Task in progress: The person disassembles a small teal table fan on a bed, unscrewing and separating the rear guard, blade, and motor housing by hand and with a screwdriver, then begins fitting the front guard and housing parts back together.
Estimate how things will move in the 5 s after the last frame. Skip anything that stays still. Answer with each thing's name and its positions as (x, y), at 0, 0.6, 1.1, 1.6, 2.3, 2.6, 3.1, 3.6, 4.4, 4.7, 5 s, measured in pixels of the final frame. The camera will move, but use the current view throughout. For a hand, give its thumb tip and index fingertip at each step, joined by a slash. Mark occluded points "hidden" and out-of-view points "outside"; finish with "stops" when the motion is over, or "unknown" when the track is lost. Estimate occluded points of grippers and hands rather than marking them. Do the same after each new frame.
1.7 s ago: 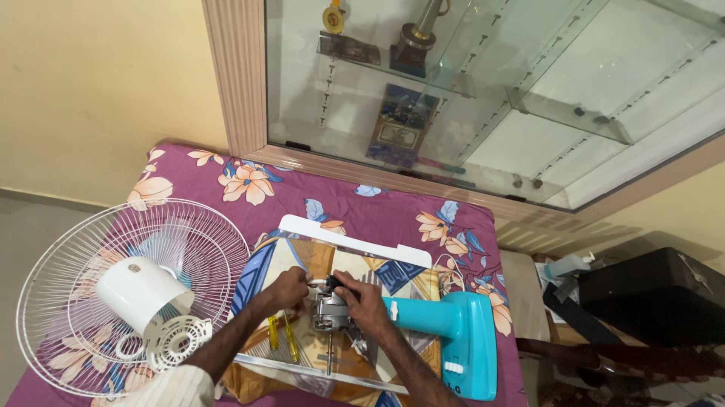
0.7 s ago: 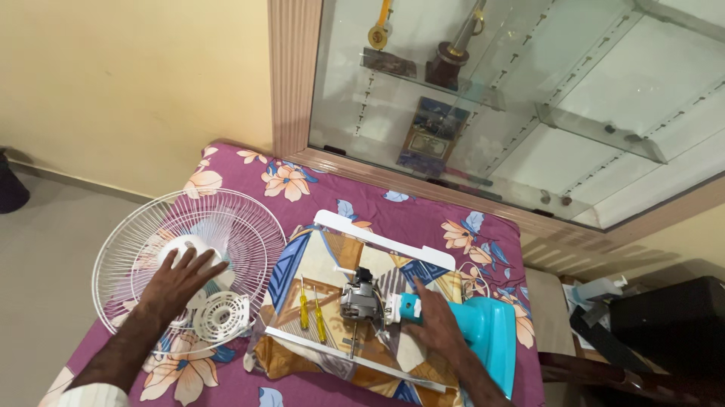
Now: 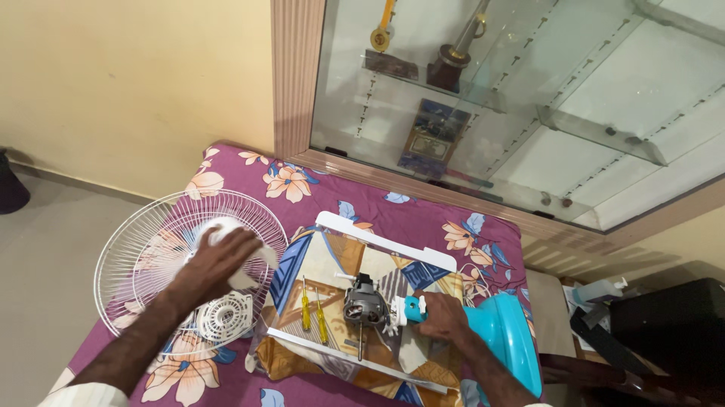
teal table fan body with motor: (455, 320) (486, 335) (503, 375) (510, 383) (509, 377) (507, 374) (501, 377) (500, 375) (489, 376) stops
white cylindrical motor housing: (234, 251) (332, 272) (378, 277) (388, 299) (393, 311) (403, 319) (410, 313) (399, 308) stops
left hand: (231, 279)/(262, 242) (328, 300)/(346, 247) (365, 311)/(389, 273) (379, 328)/(407, 287) (383, 340)/(406, 291) (395, 357)/(417, 306) (398, 346)/(419, 304) (368, 274)/(359, 250) (368, 277)/(375, 262) stops
right hand: (418, 326)/(414, 303) (438, 338)/(436, 308) (456, 370)/(451, 336) (464, 379)/(456, 342) (463, 374)/(454, 332) (459, 370)/(453, 342) (456, 370)/(451, 349) (456, 373)/(453, 350) (452, 372)/(443, 348) (449, 372)/(446, 343) (448, 371)/(448, 346)

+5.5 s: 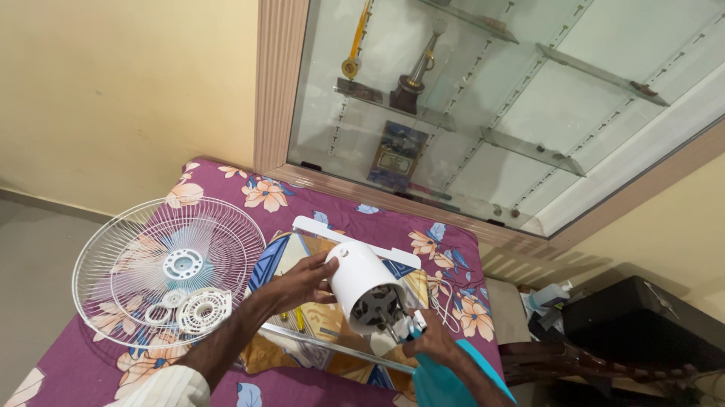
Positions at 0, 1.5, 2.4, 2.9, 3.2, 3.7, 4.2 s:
teal table fan body with motor: (433, 348) (430, 318) (425, 318) (428, 316) (425, 318) (424, 328) (427, 326)
white cylindrical motor housing: (366, 286) (337, 301) (339, 294) (341, 293) (343, 289) (338, 288) (338, 293)
left hand: (337, 261)/(346, 261) (317, 289)/(320, 293) (334, 320)/(333, 263) (337, 320)/(332, 260) (339, 322)/(333, 258) (332, 315)/(324, 259) (335, 321)/(322, 261)
right hand: (408, 350)/(401, 332) (394, 323)/(387, 311) (391, 326)/(381, 306) (376, 326)/(377, 270) (380, 323)/(381, 283) (375, 333)/(371, 306) (374, 340)/(371, 289)

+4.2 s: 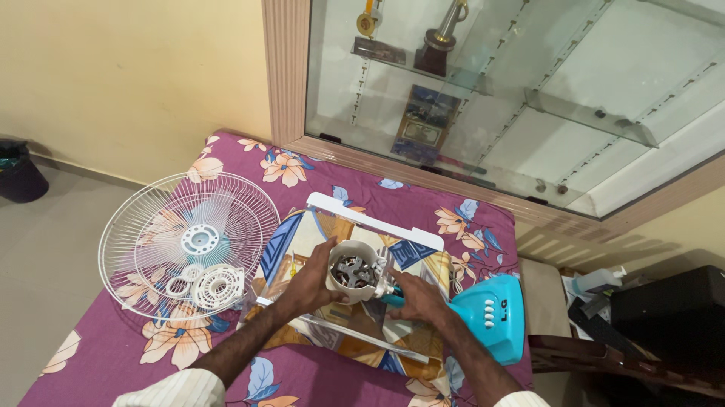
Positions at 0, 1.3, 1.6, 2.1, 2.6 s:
teal table fan body with motor: (447, 310) (430, 314) stops
round white slotted motor cover plate: (219, 287) (219, 287) (219, 280) (230, 286) (274, 244)
left hand: (347, 301)/(335, 239) (258, 289)/(254, 257) (235, 305)/(237, 257) (238, 304)/(248, 267) (281, 268)/(279, 220)
right hand: (391, 320)/(390, 268) (398, 260)/(407, 215) (345, 253)/(337, 213) (362, 245)/(370, 221) (386, 250)/(392, 227)

